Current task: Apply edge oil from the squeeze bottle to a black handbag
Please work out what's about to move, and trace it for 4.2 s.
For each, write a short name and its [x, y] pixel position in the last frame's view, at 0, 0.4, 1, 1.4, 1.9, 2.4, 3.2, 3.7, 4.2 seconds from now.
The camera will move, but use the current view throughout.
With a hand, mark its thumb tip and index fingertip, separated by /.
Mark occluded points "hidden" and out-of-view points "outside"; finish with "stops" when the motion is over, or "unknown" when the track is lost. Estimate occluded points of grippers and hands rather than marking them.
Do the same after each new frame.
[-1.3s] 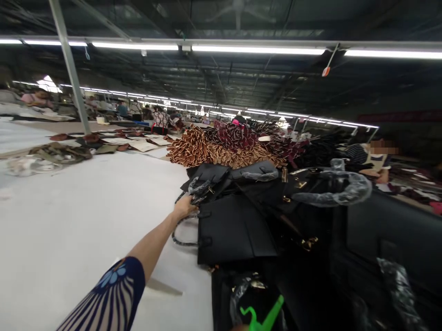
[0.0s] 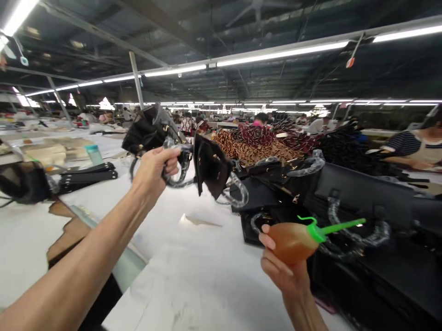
squeeze bottle with green nozzle: [294, 243] [315, 295] [313, 302] [297, 302] [263, 275] [263, 268] [265, 268] [233, 281] [159, 310]
black handbag with wrapped handles: [148, 131] [237, 195] [248, 189] [243, 194] [243, 194] [243, 194] [223, 154] [138, 258] hidden
black handbag with wrapped handles: [211, 166] [225, 214] [228, 202] stops
left hand: [181, 155]/[164, 160] [232, 233]/[234, 231] [260, 233]/[248, 224] [196, 244]/[197, 238] [205, 229]/[200, 215] [209, 221]/[206, 217] [211, 149]/[213, 156] [29, 214]/[45, 234] unknown
right hand: [282, 241]/[268, 232] [295, 297]/[292, 274] [299, 305]/[281, 281] [285, 298]/[277, 280] [259, 271]/[249, 265] [263, 266]/[251, 261] [267, 261]/[254, 260] unknown

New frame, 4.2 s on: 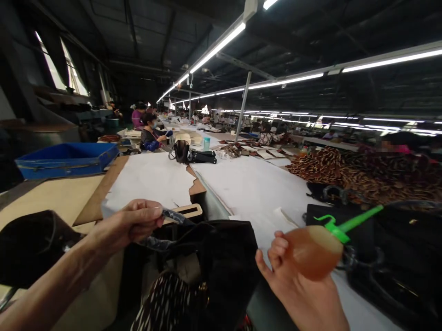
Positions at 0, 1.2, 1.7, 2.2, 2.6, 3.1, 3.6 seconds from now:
squeeze bottle with green nozzle: [314, 251] [229, 248] [222, 234] [211, 243] [221, 251] [225, 268] [239, 287]
black handbag with wrapped handles: hidden hidden hidden [162, 293] [174, 312] [180, 289] [183, 302]
right hand: [302, 251]/[290, 237] [225, 247]/[216, 243] [219, 230]/[213, 229] [212, 238]/[202, 243] [221, 244]/[210, 251] [228, 260]/[214, 263] [242, 275]/[229, 275]

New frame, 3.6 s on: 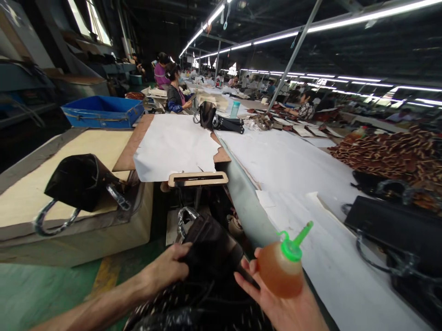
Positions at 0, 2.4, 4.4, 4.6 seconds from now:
squeeze bottle with green nozzle: [280, 268] [259, 274] hidden hidden
black handbag with wrapped handles: [211, 257] [196, 272] hidden hidden
left hand: [186, 280]/[192, 278] [193, 238]/[192, 222] unknown
right hand: [285, 258]/[267, 253] [265, 248]/[242, 258] unknown

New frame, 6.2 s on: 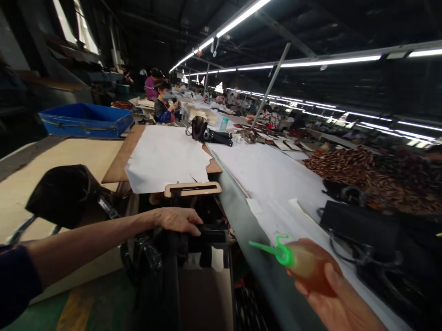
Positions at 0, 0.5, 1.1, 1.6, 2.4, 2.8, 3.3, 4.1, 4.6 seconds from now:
squeeze bottle with green nozzle: hidden hidden [314, 244] [310, 245] [312, 243] [310, 243] [313, 246] [307, 253] [305, 270]
black handbag with wrapped handles: [183, 276] [201, 277] [210, 280] [209, 278] [209, 279] [210, 277] [208, 281] [204, 288] [204, 294]
left hand: [198, 237]/[199, 243] [214, 233]/[210, 238] [225, 242]/[218, 246] [222, 239]/[218, 245] [221, 239]/[217, 245] [221, 239]/[217, 245] [221, 240]/[218, 245] [220, 239]/[214, 244] [219, 240]/[213, 244]

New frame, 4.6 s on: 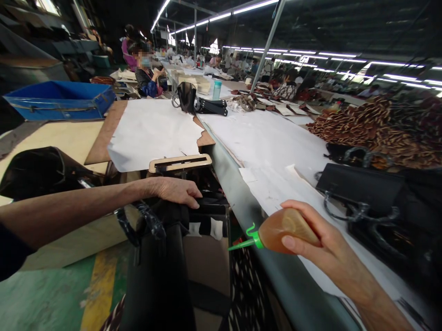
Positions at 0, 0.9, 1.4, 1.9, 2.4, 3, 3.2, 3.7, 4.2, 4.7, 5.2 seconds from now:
squeeze bottle with green nozzle: [286, 232] [286, 260] [299, 240] [345, 221] [361, 227] [366, 215] [357, 218] [348, 217] [345, 219] [339, 222] [339, 225]
black handbag with wrapped handles: [180, 259] [179, 264] [228, 216] [267, 177] [278, 183] [297, 169] [297, 174] [286, 182] [284, 183] [283, 185] [278, 192]
right hand: [282, 231]/[283, 207] [281, 266]/[275, 230] [300, 238]/[296, 217] [355, 215]/[342, 210] [370, 222]/[359, 220] [370, 214]/[379, 207] [358, 216]/[369, 209] [349, 215]/[360, 209] [347, 216]/[355, 212] [342, 221]/[347, 215] [342, 223]/[346, 218]

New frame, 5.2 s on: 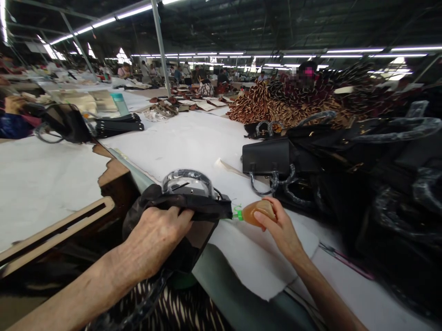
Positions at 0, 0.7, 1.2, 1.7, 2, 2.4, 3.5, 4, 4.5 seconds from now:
squeeze bottle with green nozzle: [258, 213] [256, 219] [255, 220] [254, 227] [253, 231] [252, 243] [251, 270] [256, 277] [253, 293]
black handbag with wrapped handles: [181, 221] [180, 228] [179, 230] [180, 233] stops
left hand: [180, 219]/[184, 222] [180, 231]/[179, 234] [179, 234]/[179, 238] [179, 236]/[179, 238] [179, 237]/[179, 238] [176, 244]/[179, 245] [179, 242]/[178, 243] [180, 241]/[180, 237] [181, 238]/[179, 236]
right hand: [257, 211]/[262, 200] [256, 216]/[258, 208] [256, 216]/[257, 211] [253, 222]/[255, 215] [252, 226]/[254, 219] [251, 237]/[252, 227] [252, 261]/[249, 255] [259, 264]/[252, 264] [255, 283]/[254, 277]

